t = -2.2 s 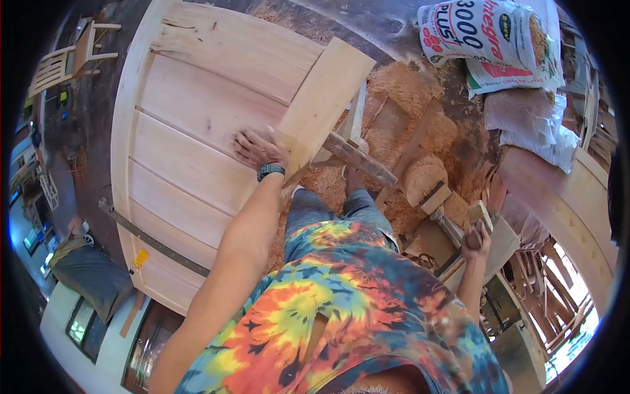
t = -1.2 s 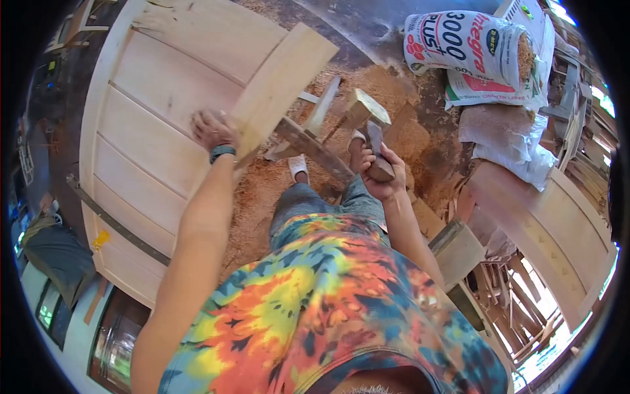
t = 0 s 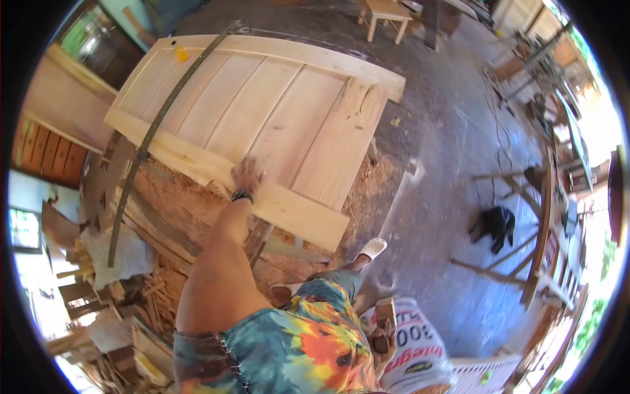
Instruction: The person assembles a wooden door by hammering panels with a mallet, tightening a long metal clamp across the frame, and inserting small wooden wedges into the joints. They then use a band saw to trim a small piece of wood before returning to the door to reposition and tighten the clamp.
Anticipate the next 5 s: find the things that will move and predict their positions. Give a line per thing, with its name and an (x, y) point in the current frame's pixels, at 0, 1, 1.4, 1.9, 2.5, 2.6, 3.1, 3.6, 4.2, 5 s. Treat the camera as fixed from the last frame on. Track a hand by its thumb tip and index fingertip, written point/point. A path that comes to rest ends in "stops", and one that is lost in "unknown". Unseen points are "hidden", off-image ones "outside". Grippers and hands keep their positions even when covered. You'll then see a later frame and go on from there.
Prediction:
wooden mallet: (384, 323) (496, 164) (498, 135) hidden hidden hidden hidden hidden (176, 12) hidden
left hand: (262, 173)/(252, 158) (389, 141)/(368, 142) (405, 117)/(389, 124) (378, 42)/(368, 44) (333, 2)/(334, 6) outside/(323, 1) (274, 3)/(277, 8) (204, 9)/(204, 12) (160, 33)/(157, 37) (118, 72)/(118, 75)
right hand: (396, 333)/(388, 325) (503, 167)/(498, 170) (501, 129)/(498, 131) (461, 56)/(461, 59) outside outside outside outside (179, 12)/(181, 11) (120, 60)/(121, 60)

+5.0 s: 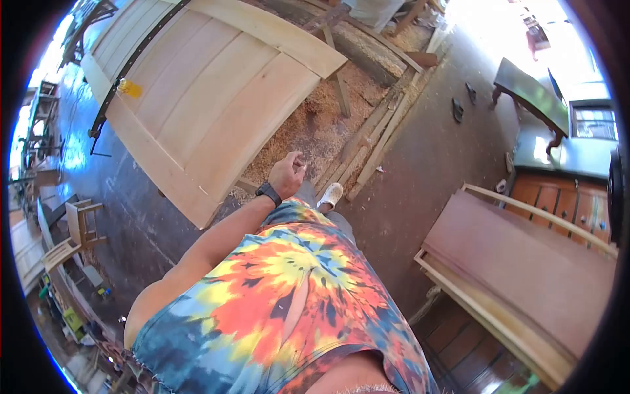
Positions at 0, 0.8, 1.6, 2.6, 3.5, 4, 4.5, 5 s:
wooden mallet: hidden (399, 52) outside outside outside outside (277, 6) (251, 18)
left hand: (305, 165)/(302, 152) (294, 41)/(274, 33) (271, 36)/(246, 43) (269, 38)/(246, 44) (266, 40)/(244, 46) (267, 40)/(246, 47) (275, 109)/(267, 110) (311, 260)/(313, 258)
right hand: (363, 275)/(359, 277) (406, 71)/(404, 77) outside outside outside outside (296, 7)/(290, 13) (265, 27)/(262, 31)

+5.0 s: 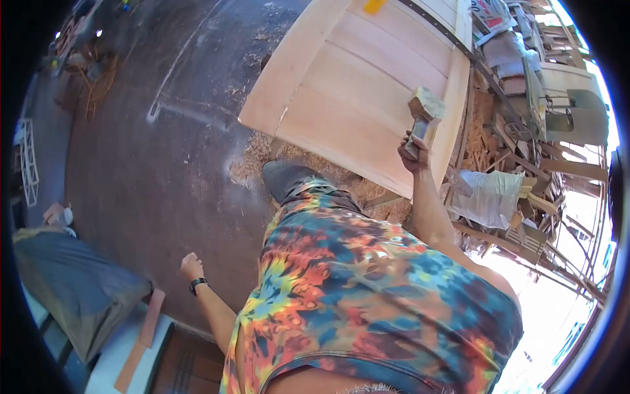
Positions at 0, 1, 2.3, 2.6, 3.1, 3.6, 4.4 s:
wooden mallet: (422, 116) (397, 85) stops
long metal bar clamp: (448, 34) (448, 34) (448, 34) (448, 34) (399, 35) (394, 35) (407, 35)
left hand: (191, 253)/(195, 253) (137, 117)/(137, 122) outside outside outside (473, 57)/(473, 63) (473, 69)/(473, 67)
right hand: (413, 137)/(408, 133) (242, 35)/(266, 32) outside outside outside outside outside

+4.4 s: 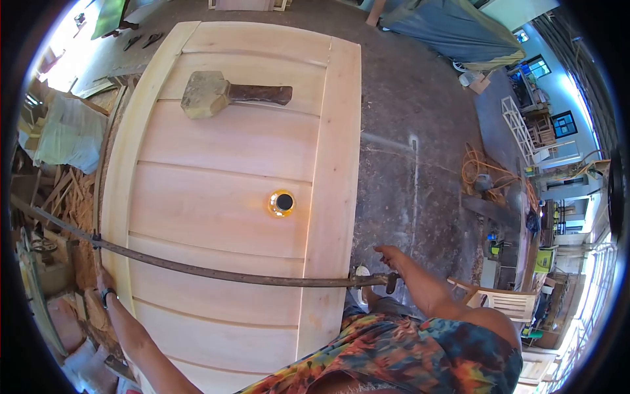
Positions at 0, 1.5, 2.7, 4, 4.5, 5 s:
long metal bar clamp: (202, 272) (251, 279) (239, 278) (303, 293) (263, 330) (176, 304)
left hand: (100, 259)/(102, 271) (92, 259)/(92, 266) (228, 299)/(221, 294) (387, 265)/(391, 264) (335, 333)/(331, 333) (105, 279)/(95, 282)
right hand: (373, 246)/(379, 257) (369, 239)/(380, 225) (376, 259)/(376, 259) (430, 260)/(425, 254) (422, 267)/(421, 254) (417, 264)/(425, 254)

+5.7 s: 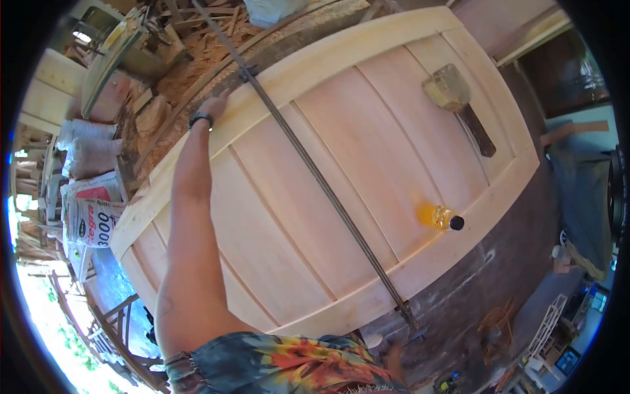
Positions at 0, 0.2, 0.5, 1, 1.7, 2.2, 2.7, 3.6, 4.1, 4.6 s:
long metal bar clamp: (313, 169) (316, 193) (332, 201) (335, 201) (360, 209) (335, 186) (332, 183) (350, 208) (357, 210) (345, 196)
right hand: (393, 337)/(389, 336) (400, 318)/(395, 318) (405, 323)/(396, 325) (401, 325)/(397, 327) (464, 329)/(446, 320) (464, 325)/(443, 317) (460, 324)/(440, 321) (437, 318)/(425, 323) (443, 320)/(426, 323) (438, 305)/(427, 311)

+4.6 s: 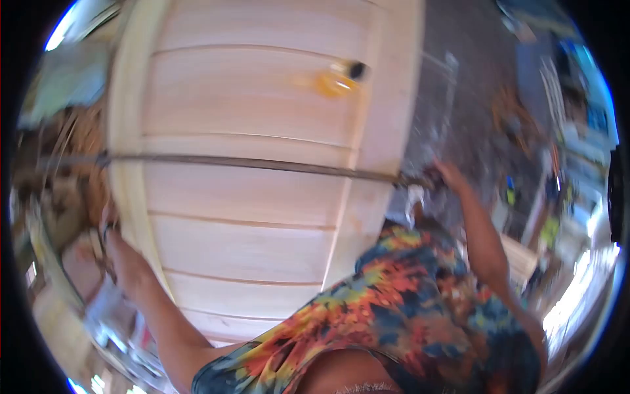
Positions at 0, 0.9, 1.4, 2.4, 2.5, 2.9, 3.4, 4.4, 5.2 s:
long metal bar clamp: (236, 163) (196, 160) (234, 164) stops
thin pale wooden strip: hidden (98, 199) (146, 244) (400, 198) (441, 171) (495, 129) (455, 102) (420, 24) outside
thin pale wooden strip: hidden hidden (393, 163) (438, 114) (470, 100) (471, 87) (433, 40) outside outside
left hand: (108, 195)/(106, 190) (108, 212)/(104, 221) (200, 277)/(205, 282) (431, 269)/(424, 279) (447, 257)/(438, 267) (471, 227)/(458, 228) (477, 186)/(471, 196) (458, 101)/(446, 102) (399, 30)/(382, 21)
right hand: (434, 159)/(429, 170) (426, 160)/(416, 173) (405, 156)/(395, 158) (473, 105)/(465, 93) (504, 102)/(496, 85) (482, 95)/(480, 88) (446, 31)/(443, 32) (431, 45)/(422, 31) (421, 5)/outside

